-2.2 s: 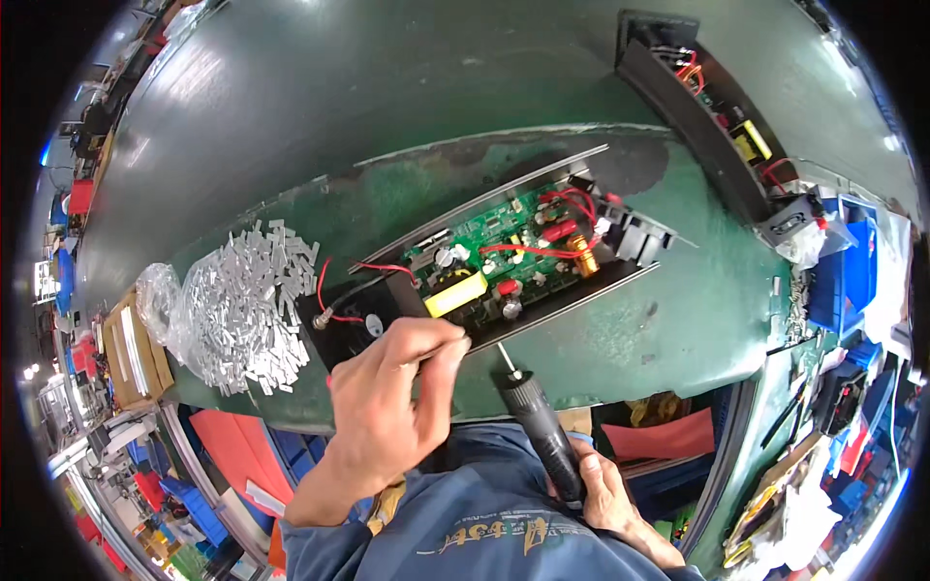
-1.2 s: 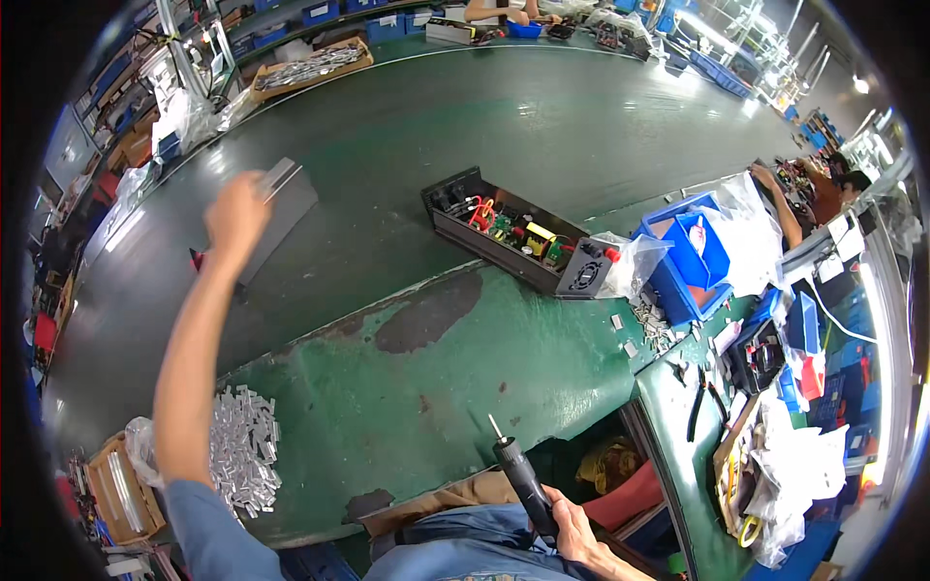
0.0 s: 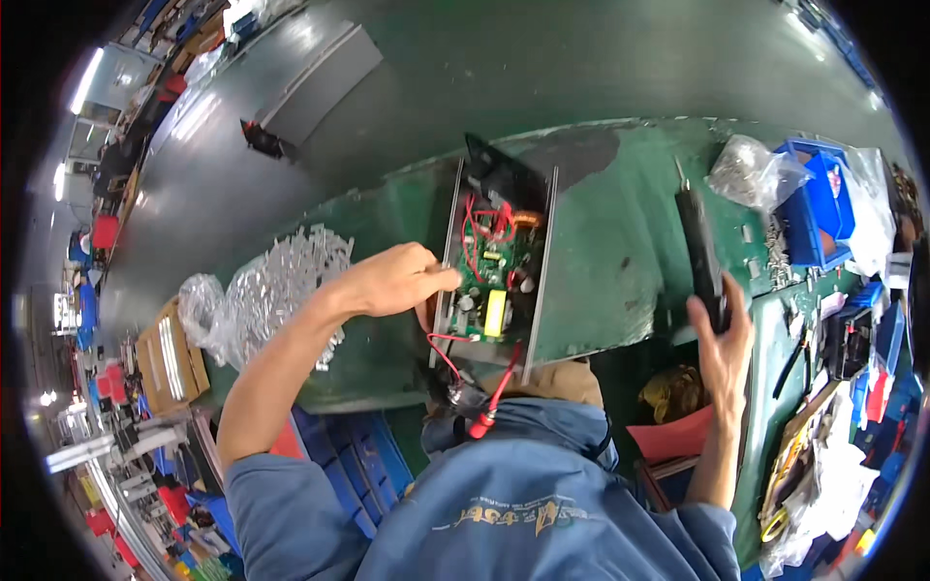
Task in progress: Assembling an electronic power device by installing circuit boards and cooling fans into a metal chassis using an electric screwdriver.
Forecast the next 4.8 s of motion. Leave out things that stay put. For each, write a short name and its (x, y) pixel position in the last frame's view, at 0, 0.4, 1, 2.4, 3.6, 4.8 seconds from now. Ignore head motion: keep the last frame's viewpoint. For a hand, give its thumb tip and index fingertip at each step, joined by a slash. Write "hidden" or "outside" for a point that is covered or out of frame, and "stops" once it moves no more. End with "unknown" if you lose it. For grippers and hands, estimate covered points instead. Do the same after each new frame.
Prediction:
open metal inverter chassis with circuit board: (494, 269) (497, 276) (517, 270) (515, 269) (542, 274) (525, 263)
black electric screwdriver: (700, 254) (680, 226) stops
metal tweezers: (440, 269) (430, 297) (491, 326) (517, 367) hidden (436, 413)
left hand: (450, 276)/(415, 298) (428, 288)/(443, 257) (505, 329)/(487, 310) (502, 345)/(519, 321) (539, 344)/(547, 314) (438, 383)/(434, 373)
right hand: (692, 303)/(716, 275) (661, 323)/(668, 299) (668, 332)/(668, 305) (641, 166)/(626, 154) (647, 279)/(680, 217) (481, 378)/(472, 355)

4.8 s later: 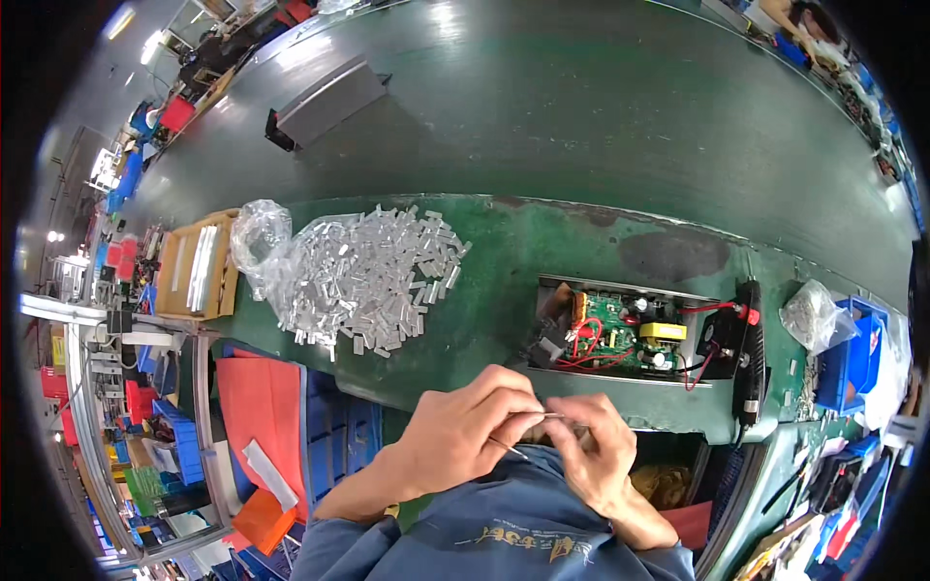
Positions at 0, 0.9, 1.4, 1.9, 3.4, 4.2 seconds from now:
black electric screwdriver: (750, 356) (750, 356) (750, 356) (750, 356) (635, 459) (628, 463)
metal tweezers: (511, 444) (603, 361) (601, 373) (612, 397) (614, 373) (617, 386)
small aluminium clamp bar: (552, 415) (645, 400) (663, 369) stops
left hand: (522, 416)/(525, 406) (614, 374)/(614, 355) (609, 377)/(614, 359) (625, 382)/(637, 366) (624, 372)/(635, 358) (630, 377)/(636, 369)
right hand: (557, 422)/(562, 400) (642, 409)/(642, 391) (717, 426)/(727, 413) (713, 422)/(755, 399) (643, 502)/(603, 483) (589, 520)/(587, 493)

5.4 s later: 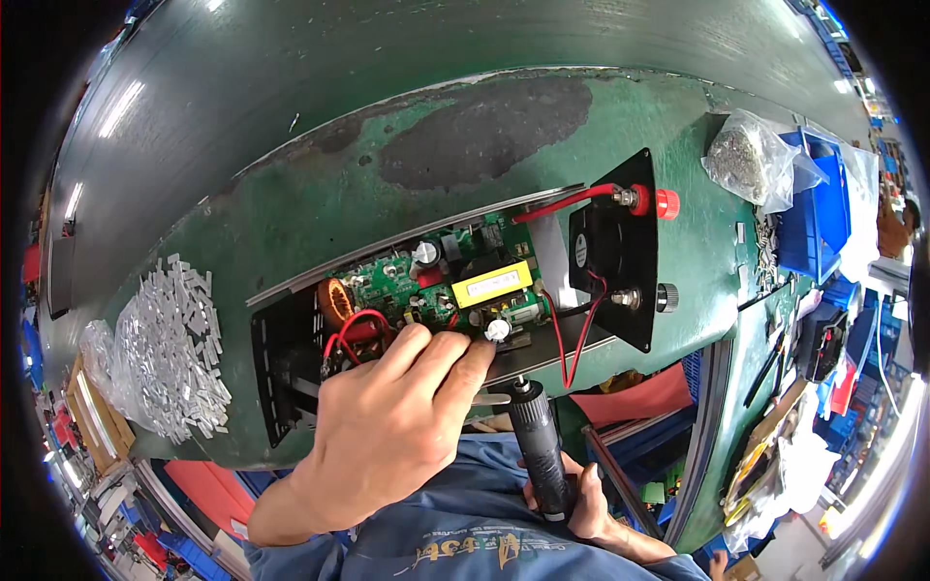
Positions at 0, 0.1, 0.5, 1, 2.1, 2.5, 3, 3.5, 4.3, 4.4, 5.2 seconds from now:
open metal inverter chassis with circuit board: (436, 298) (433, 299) (438, 291) (438, 296) (466, 286) (472, 282) (455, 278) (425, 272) (407, 268) stops
black electric screwdriver: (539, 447) (537, 447) (544, 447) (664, 369) (699, 285) (699, 285) (699, 285) (678, 399) (525, 428) (536, 443) (531, 436)
metal tweezers: (485, 399) (483, 400) (486, 394) (536, 190) (200, 413) (209, 327) (381, 351) (454, 384) (438, 368) (446, 372) (437, 375)
left hand: (446, 390)/(471, 347) (445, 389)/(471, 347) (461, 392)/(485, 353) (513, 192)/(458, 189) (189, 385)/(218, 374) (228, 304)/(239, 275) (412, 335)/(377, 362) (462, 373)/(427, 371) (451, 349)/(465, 327) (454, 352)/(472, 329) (432, 354)/(466, 327)
right hand: (591, 467)/(517, 459) (587, 464)/(518, 458) (590, 452)/(516, 452) (642, 417)/(649, 372) (616, 331)/(625, 321) (605, 329)/(610, 301) (703, 323)/(734, 297) (638, 413)/(645, 380) (537, 471)/(519, 442) (581, 443)/(506, 454) (566, 465)/(519, 440)

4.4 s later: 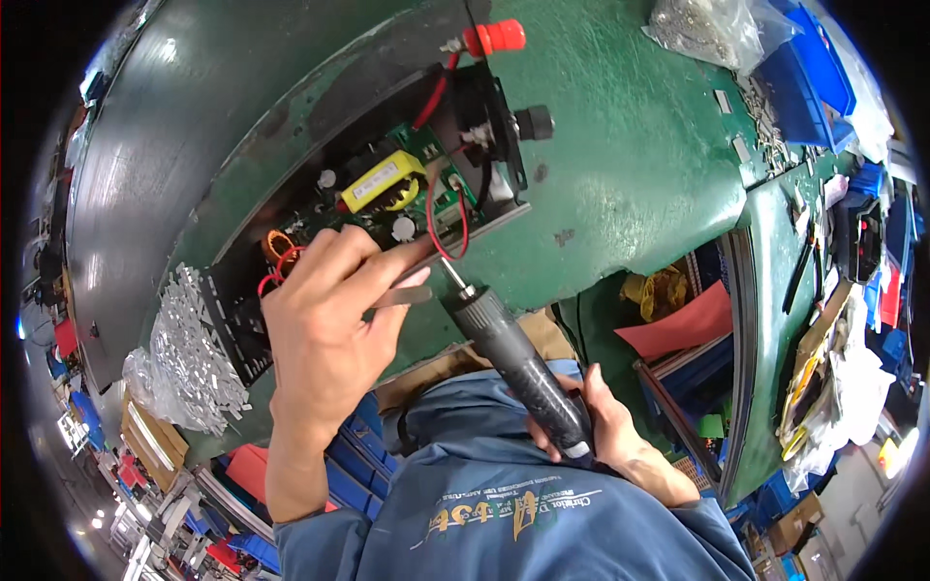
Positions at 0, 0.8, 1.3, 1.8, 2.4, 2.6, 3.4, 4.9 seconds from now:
open metal inverter chassis with circuit board: (363, 206) (362, 208) (369, 210) (298, 151) (349, 166) (351, 176) (351, 182) (347, 183)
black electric screwdriver: (520, 366) (513, 359) (518, 366) (690, 207) (588, 84) stops
metal tweezers: (400, 296) (394, 302) (415, 306) (222, 270) (460, 189) (470, 186) (485, 204) (482, 191)
left hand: (408, 277)/(415, 248) (391, 284)/(410, 248) (399, 291)/(408, 260) (216, 232)/(316, 226) (420, 221)/(418, 185) (418, 230)/(416, 193) (420, 239)/(420, 213) (419, 232)/(412, 208)
right hand: (588, 367)/(515, 389) (573, 393)/(529, 373) (582, 393)/(532, 392) (663, 307)/(691, 274) (613, 280)/(632, 235) (610, 301)/(622, 269) (588, 316)/(602, 289) (573, 290)/(591, 239)

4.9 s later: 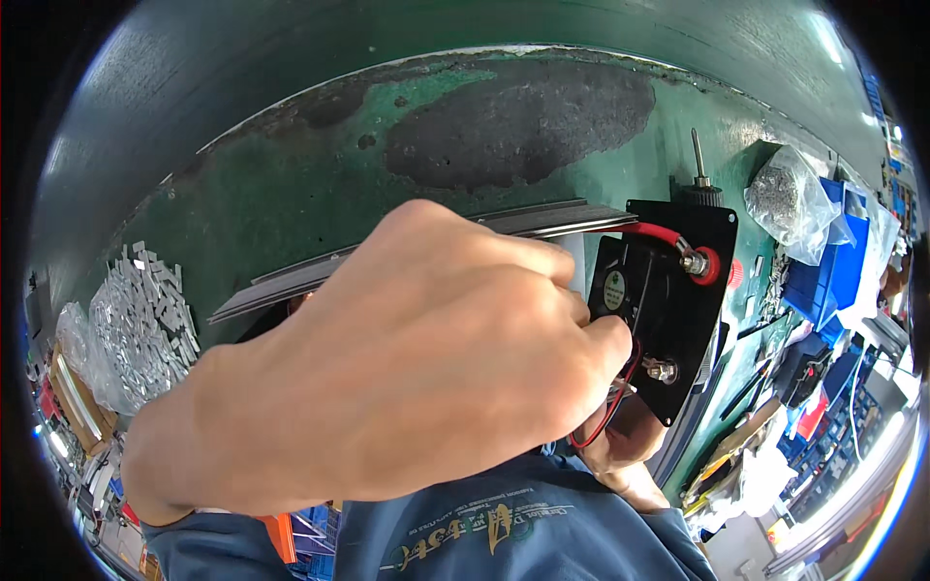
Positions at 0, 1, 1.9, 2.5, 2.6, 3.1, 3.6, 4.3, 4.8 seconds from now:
open metal inverter chassis with circuit board: (450, 283) (450, 290) (431, 323) (443, 294) (442, 299) (432, 279) (419, 303) (467, 254) (452, 300)
black electric screwdriver: (719, 298) (719, 298) (710, 295) (513, 439) (509, 436) (523, 450) (509, 439) (704, 313) (728, 277)
metal tweezers: (616, 383) (616, 390) (481, 459) (458, 401) (459, 404) (467, 399) (477, 393) (350, 206) (211, 468)
left hand: (525, 377)/(536, 363) (529, 377)/(545, 366) (469, 419)/(479, 395) (466, 374)/(494, 357) (465, 375)/(495, 360) (459, 374)/(486, 356) (473, 394)/(482, 385) (368, 211)/(336, 275) (212, 432)/(253, 410)
right hand: (584, 393)/(622, 368) (566, 389)/(616, 350) (676, 343)/(728, 313) (487, 484)/(510, 440) (482, 481)/(508, 434) (569, 452)/(493, 448) (547, 433)/(473, 438) (684, 376)/(727, 351) (555, 403)/(565, 421)

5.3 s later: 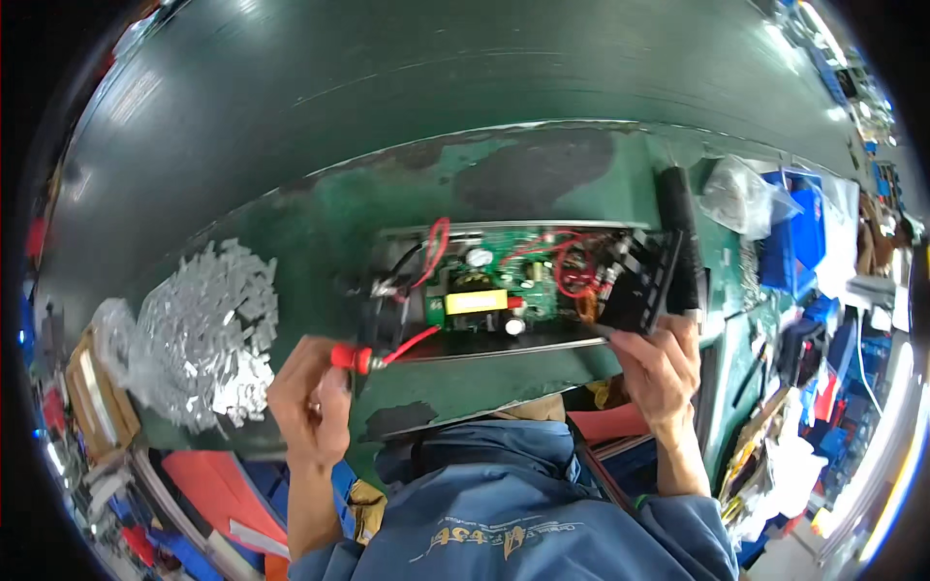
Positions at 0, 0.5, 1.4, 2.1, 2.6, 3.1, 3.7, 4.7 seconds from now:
black electric screwdriver: (680, 237) (680, 237) (680, 237) (680, 237) (680, 237) (680, 237) (680, 237) (636, 368)
metal tweezers: (314, 407) (283, 409) (229, 446) (436, 354) (452, 333) (447, 337) (447, 340) (442, 359)
small aluminium clamp bar: hidden hidden (273, 396) (520, 365) (533, 350) (541, 352) (541, 355) (478, 330)
left hand: (325, 377)/(331, 366) (280, 373)/(302, 376) (208, 440)/(241, 406) (469, 368)/(462, 341) (482, 358)/(472, 318) (482, 359)/(470, 322) (483, 359)/(469, 322) (455, 349)/(455, 338)
right hand: (603, 349)/(603, 332) (761, 244)/(763, 233) (752, 201)/(750, 196) (556, 350)/(547, 333) (546, 353)/(543, 329) (536, 359)/(544, 326) (530, 360)/(541, 327) (605, 427)/(622, 392)

